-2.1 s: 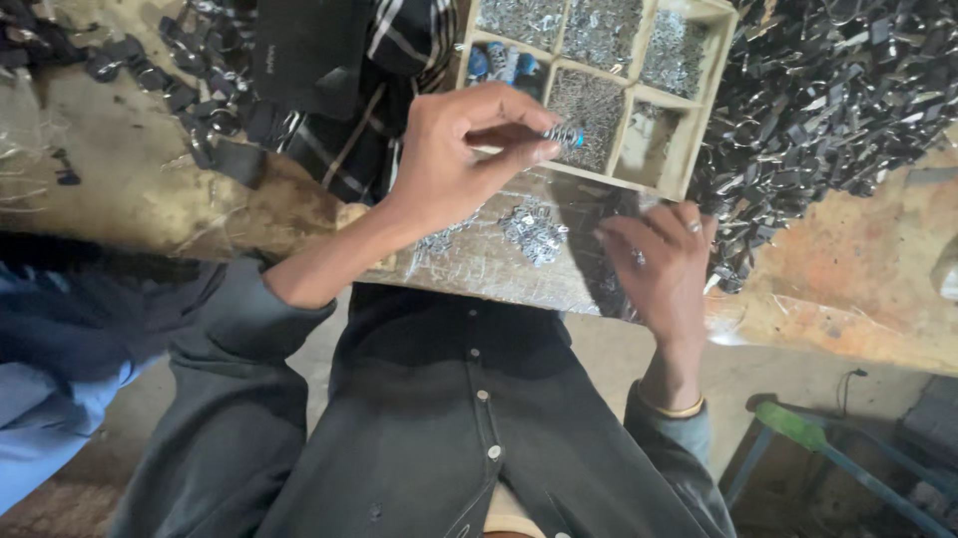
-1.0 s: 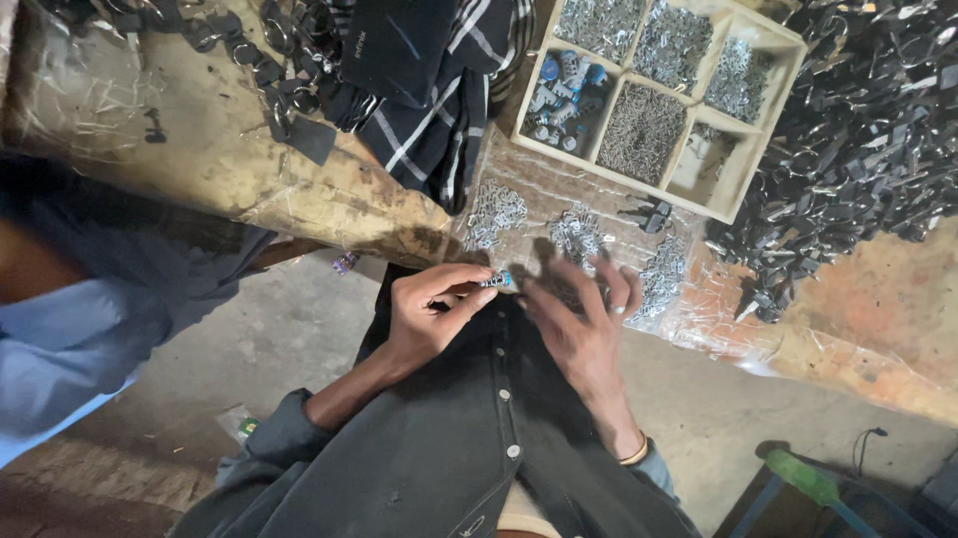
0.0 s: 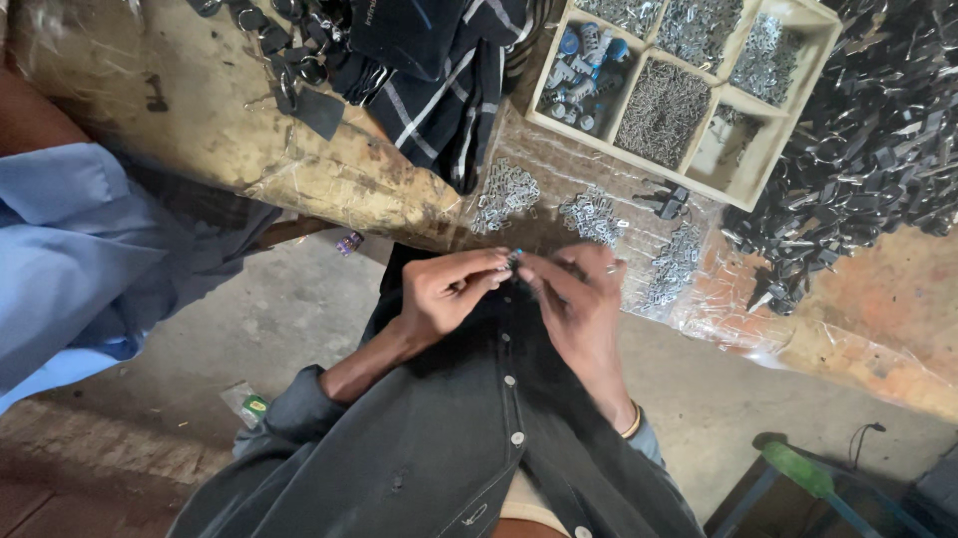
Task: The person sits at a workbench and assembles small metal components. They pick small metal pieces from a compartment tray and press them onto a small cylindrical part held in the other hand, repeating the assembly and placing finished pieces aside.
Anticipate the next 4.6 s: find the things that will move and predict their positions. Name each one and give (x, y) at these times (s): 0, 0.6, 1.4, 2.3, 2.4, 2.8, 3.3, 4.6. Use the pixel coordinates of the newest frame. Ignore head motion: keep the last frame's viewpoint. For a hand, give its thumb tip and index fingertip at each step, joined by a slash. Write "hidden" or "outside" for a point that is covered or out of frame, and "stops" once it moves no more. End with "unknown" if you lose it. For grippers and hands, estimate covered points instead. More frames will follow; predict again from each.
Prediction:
metal lock cylinder with blue cap: (510, 262) (556, 259) (563, 268) (563, 270) (563, 268) (581, 272) (577, 274) (590, 281)
left hand: (500, 276)/(502, 255) (550, 271)/(552, 252) (557, 283)/(554, 264) (554, 283)/(551, 267) (554, 284)/(550, 266) (571, 290)/(569, 270) (556, 286)/(564, 274) (572, 295)/(575, 277)
right hand: (525, 269)/(529, 247) (593, 274)/(587, 257) (580, 274)/(588, 271) (588, 283)/(599, 259) (589, 285)/(608, 261) (606, 294)/(612, 289) (577, 291)/(595, 280) (600, 296)/(616, 277)

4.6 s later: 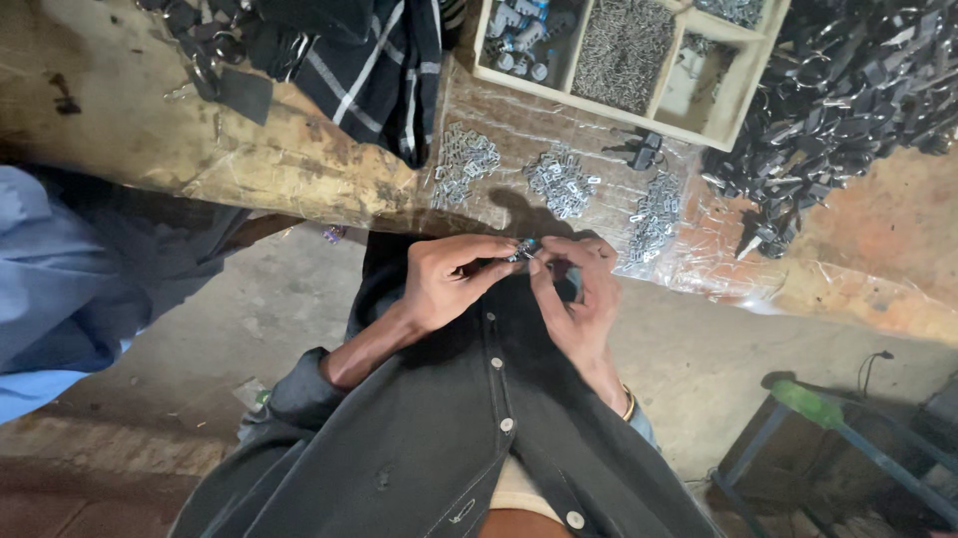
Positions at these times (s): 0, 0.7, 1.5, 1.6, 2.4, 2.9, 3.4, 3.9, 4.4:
metal lock cylinder with blue cap: (525, 248) (501, 242) (493, 243) (492, 244) (417, 233) (463, 248) (476, 248) (480, 261) (518, 275)
left hand: (508, 266)/(508, 246) (490, 261)/(485, 241) (485, 262)/(477, 243) (481, 264)/(476, 243) (412, 249)/(398, 235) (455, 265)/(445, 244) (468, 267)/(460, 245) (463, 280)/(465, 267) (516, 286)/(515, 266)
right hand: (535, 264)/(547, 241) (534, 262)/(542, 253) (514, 262)/(516, 253) (508, 261)/(508, 254) (448, 265)/(446, 224) (497, 257)/(501, 251) (488, 263)/(489, 257) (484, 282)/(499, 252) (614, 188)/(644, 161)

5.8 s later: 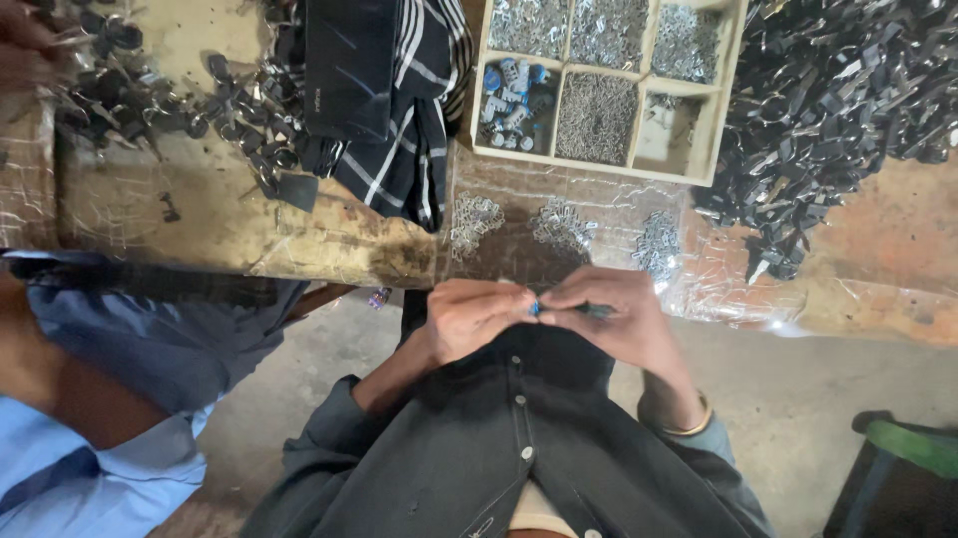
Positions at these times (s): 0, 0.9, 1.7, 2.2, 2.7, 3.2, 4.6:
black-headed keys on a ring: hidden hidden (775, 246) (663, 212) (649, 190) (634, 190) hidden
left hand: (530, 320)/(528, 298) (522, 274)/(521, 253) (530, 96)/(539, 63) (527, 78)/(544, 58) (518, 76)/(525, 64) (517, 99)/(552, 69) (564, 84)/(572, 53)
right hand: (543, 319)/(543, 302) (735, 243)/(755, 224) (809, 222)/(789, 208) (661, 222)/(672, 200) (651, 203)/(668, 192) (623, 200)/(633, 190) (607, 61)/(613, 47)

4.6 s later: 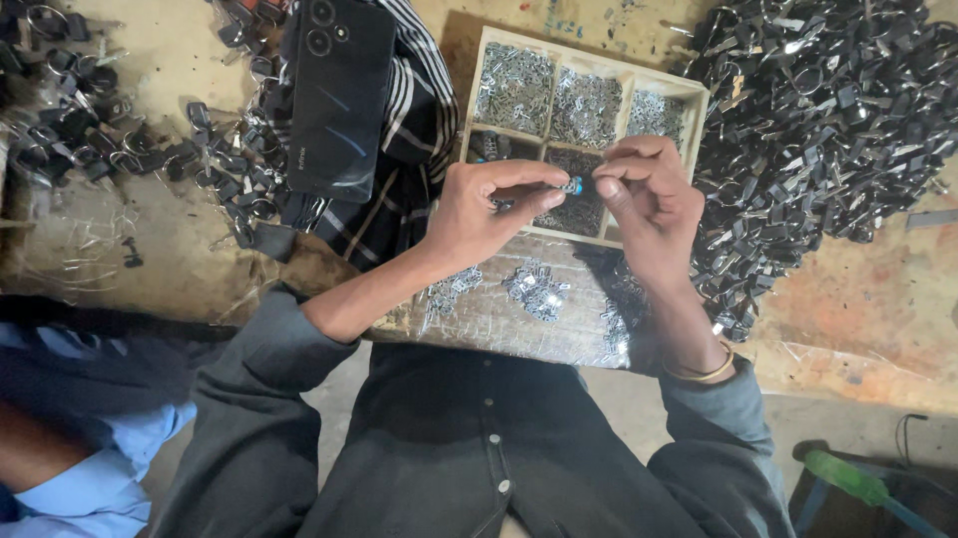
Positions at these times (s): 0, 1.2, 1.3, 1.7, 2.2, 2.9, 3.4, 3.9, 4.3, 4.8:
metal lock cylinder with blue cap: (570, 185) (559, 180) (560, 180) (556, 192) (562, 187) (555, 193) (551, 197) (553, 196) (561, 193) (561, 191)
right hand: (596, 183)/(602, 172) (578, 193)/(583, 177) (580, 190)/(585, 177) (571, 196)/(573, 181) (582, 191)/(585, 174) (572, 199)/(571, 185) (564, 202)/(562, 186) (571, 196)/(570, 184) (577, 193)/(572, 174) (580, 191)/(584, 185)

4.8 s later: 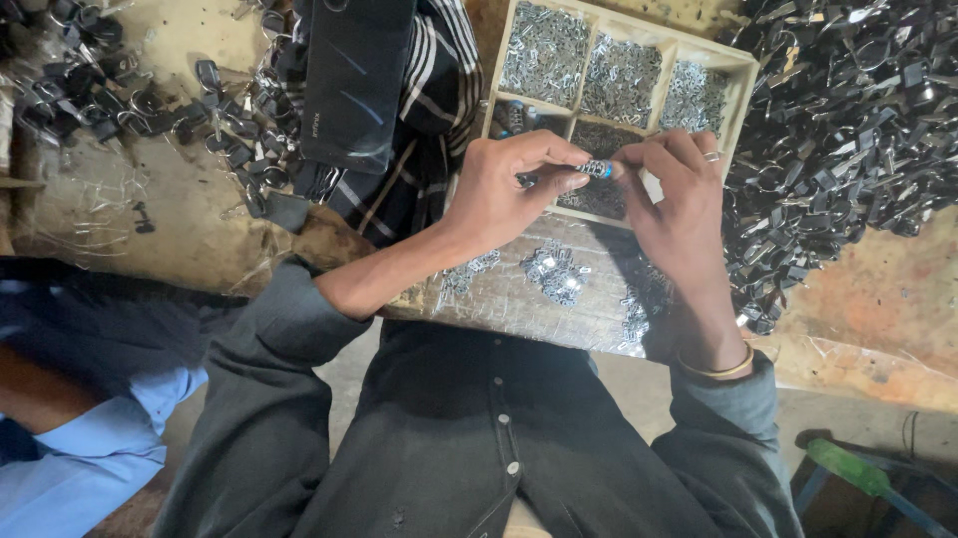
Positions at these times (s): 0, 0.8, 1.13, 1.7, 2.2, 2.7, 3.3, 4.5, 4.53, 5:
metal lock cylinder with blue cap: (596, 169) (591, 171) (587, 172) (588, 174) (591, 171) (592, 180) (563, 261) (502, 346) (500, 345) (487, 345)
left hand: (582, 180)/(587, 159) (583, 182)/(586, 160) (582, 185)/(584, 165) (581, 185)/(584, 168) (581, 184)/(584, 164) (577, 190)/(579, 171) (541, 268)/(539, 251) (494, 363)/(491, 344) (493, 363)/(490, 344) (477, 359)/(474, 347)
right hand: (615, 169)/(621, 163) (610, 171)/(613, 158) (605, 174)/(607, 160) (601, 180)/(603, 163) (599, 190)/(598, 156) (610, 213)/(611, 199) (615, 309)/(628, 301) (524, 361)/(521, 350) (522, 360)/(520, 347) (498, 360)/(494, 351)

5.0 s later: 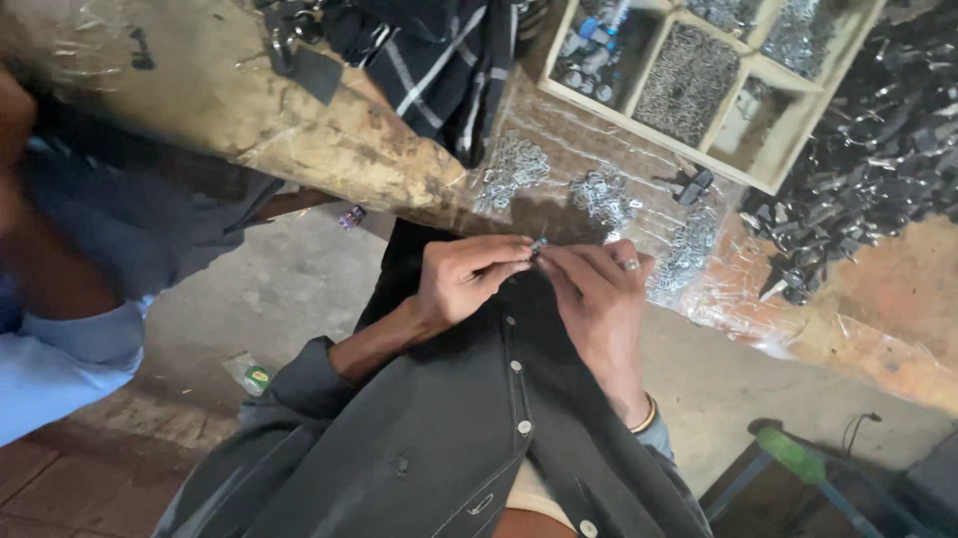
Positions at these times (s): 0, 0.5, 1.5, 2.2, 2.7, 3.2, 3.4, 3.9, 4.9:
metal lock cylinder with blue cap: (536, 247) (461, 222) (564, 278) (559, 265) (560, 262) (558, 262) (560, 263) stops
left hand: (520, 262)/(521, 246) (453, 237)/(445, 223) (549, 292)/(550, 274) (547, 279)/(544, 258) (549, 278)/(546, 257) (544, 277)/(543, 257) (542, 279)/(544, 260) (550, 282)/(549, 263) (546, 282)/(551, 267)
right hand: (546, 264)/(548, 251) (509, 266)/(498, 247) (603, 288)/(605, 271) (621, 291)/(675, 266) (625, 298)/(634, 295) (574, 280)/(584, 273) (570, 278)/(583, 271) (640, 286)/(678, 265) (569, 284)/(606, 268)

